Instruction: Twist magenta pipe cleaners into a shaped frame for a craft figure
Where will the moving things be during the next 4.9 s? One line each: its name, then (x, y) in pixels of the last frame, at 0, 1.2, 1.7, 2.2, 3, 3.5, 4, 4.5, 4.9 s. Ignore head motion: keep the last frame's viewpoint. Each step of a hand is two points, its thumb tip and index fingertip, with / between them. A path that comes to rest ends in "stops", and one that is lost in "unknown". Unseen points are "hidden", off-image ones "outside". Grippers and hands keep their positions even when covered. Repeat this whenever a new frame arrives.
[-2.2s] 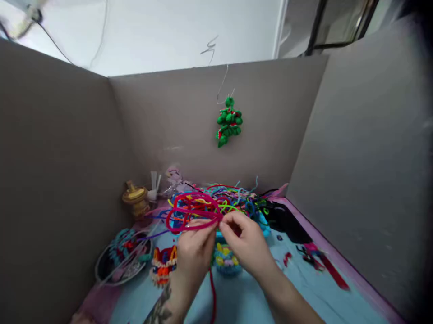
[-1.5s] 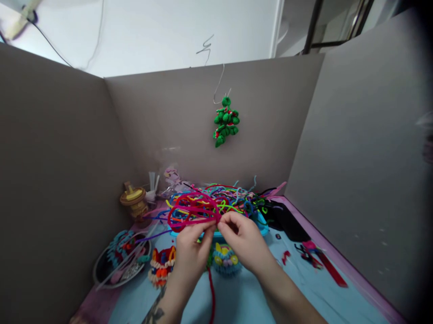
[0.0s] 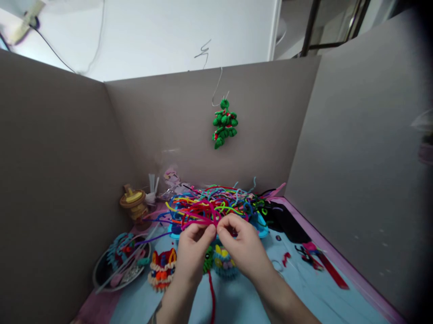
looped magenta pipe cleaner frame: (203, 216) (203, 217) (206, 220) (203, 217) (191, 213) (189, 213) (210, 219) (210, 223) (206, 220)
left hand: (215, 227)/(214, 229) (211, 224)/(210, 233) (214, 226)/(212, 239) (200, 219)/(200, 229) (176, 212)/(179, 213) (171, 208)/(172, 208) (203, 218)/(205, 216) (206, 220)/(206, 228) (201, 219)/(201, 224)
right hand: (220, 227)/(219, 235) (222, 222)/(213, 224) (224, 224)/(216, 228) (221, 228)/(216, 223) (235, 212)/(230, 214) (228, 216)/(228, 220) (223, 216)/(228, 218) (218, 223)/(223, 221) (212, 225)/(214, 218)

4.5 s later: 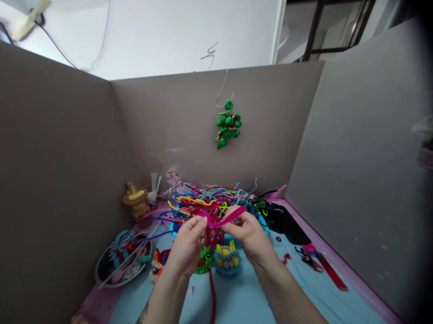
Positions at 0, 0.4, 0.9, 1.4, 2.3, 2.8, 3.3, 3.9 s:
looped magenta pipe cleaner frame: (213, 221) (209, 218) (204, 217) (201, 214) (184, 212) (203, 216) (195, 220) (197, 219)
left hand: (209, 219)/(209, 226) (204, 217)/(204, 222) (208, 218)/(206, 225) (200, 214)/(198, 217) (173, 206)/(176, 205) (203, 217)/(201, 225) (188, 210)/(191, 213) (189, 210)/(191, 214)
right hand: (221, 222)/(225, 220) (215, 224)/(217, 217) (212, 235)/(201, 231) (206, 245)/(197, 244) (231, 297)/(204, 265) (220, 228)/(212, 226) (194, 269)/(192, 268) (209, 251)/(196, 249)

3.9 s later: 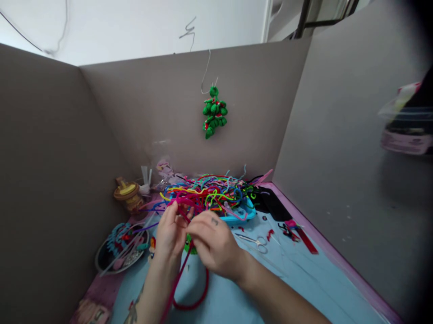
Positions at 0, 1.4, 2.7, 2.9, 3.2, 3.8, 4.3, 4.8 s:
looped magenta pipe cleaner frame: (185, 209) (193, 205) (186, 206) (188, 206) stops
left hand: (178, 202)/(180, 204) (196, 209)/(196, 209) (203, 215)/(202, 217) (200, 212)/(199, 213) (197, 210)/(197, 211) (202, 216)/(197, 213) (198, 211)/(197, 213) (196, 209)/(195, 216)
right hand: (196, 237)/(184, 236) (207, 211)/(202, 206) (207, 210)/(205, 217) (206, 209)/(202, 213) (203, 212)/(199, 211) stops

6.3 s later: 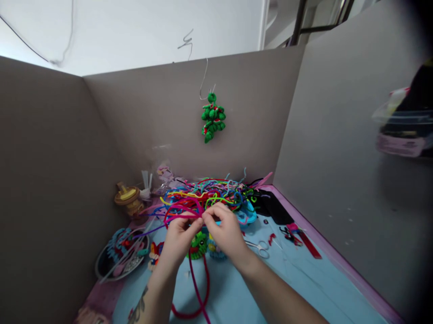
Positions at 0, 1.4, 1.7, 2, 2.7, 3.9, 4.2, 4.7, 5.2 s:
looped magenta pipe cleaner frame: (186, 212) (186, 215) (185, 214) (185, 213) (182, 210) (187, 210) (188, 208) (188, 202) (193, 208)
left hand: (203, 220)/(203, 225) (202, 217)/(202, 221) (202, 216)/(202, 220) (199, 215)/(198, 223) (175, 205)/(174, 209) (195, 213)/(197, 218) (197, 219)/(199, 223) (200, 219)/(200, 222) (197, 213)/(197, 220)
right hand: (207, 214)/(205, 222) (206, 217)/(200, 218) (204, 215)/(199, 215) (204, 215)/(199, 216) (181, 274)/(174, 274) (199, 217)/(200, 211) (199, 219)/(203, 218) (201, 216)/(206, 219) (201, 212)/(202, 215)

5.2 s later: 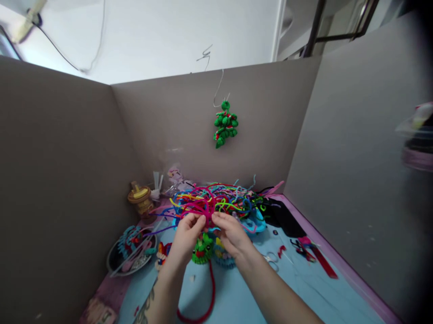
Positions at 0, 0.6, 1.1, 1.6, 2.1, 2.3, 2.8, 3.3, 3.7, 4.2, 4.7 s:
looped magenta pipe cleaner frame: (203, 211) (208, 210) (209, 204) (207, 204) (211, 211) (214, 214) (211, 209) (210, 213) (211, 216) (209, 217) (204, 209)
left hand: (206, 216)/(206, 222) (209, 219)/(206, 226) (208, 219)/(206, 225) (205, 218)/(201, 229) (213, 228)/(207, 238) (213, 231)/(207, 241) (201, 222)/(196, 232) (199, 218)/(193, 229) (203, 224)/(195, 234) (204, 224)/(198, 234) (198, 214)/(199, 214)
right hand: (211, 216)/(211, 218) (215, 213)/(213, 212) (214, 215)/(215, 216) (221, 210)/(221, 211) (219, 210)/(219, 215) (217, 211)/(217, 216) (229, 207)/(230, 192) (237, 204)/(229, 200) (235, 207)/(227, 204) (219, 215)/(218, 212) (218, 214)/(219, 199)

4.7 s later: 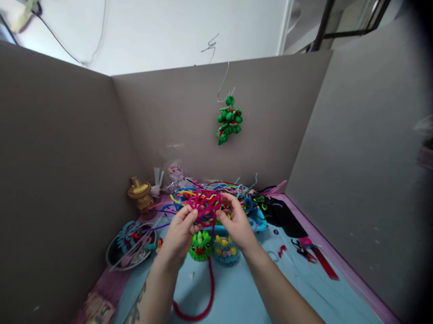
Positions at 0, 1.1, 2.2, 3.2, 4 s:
looped magenta pipe cleaner frame: (205, 206) (190, 198) (203, 204) (203, 206) (195, 200)
left hand: (199, 211)/(200, 211) (188, 207)/(188, 212) (209, 220)/(207, 225) (199, 211)/(201, 212) (191, 207)/(189, 214)
right hand: (219, 211)/(220, 196) (216, 216)/(214, 218) (215, 220)/(212, 218) (217, 215)/(213, 212) (205, 226)/(205, 234)

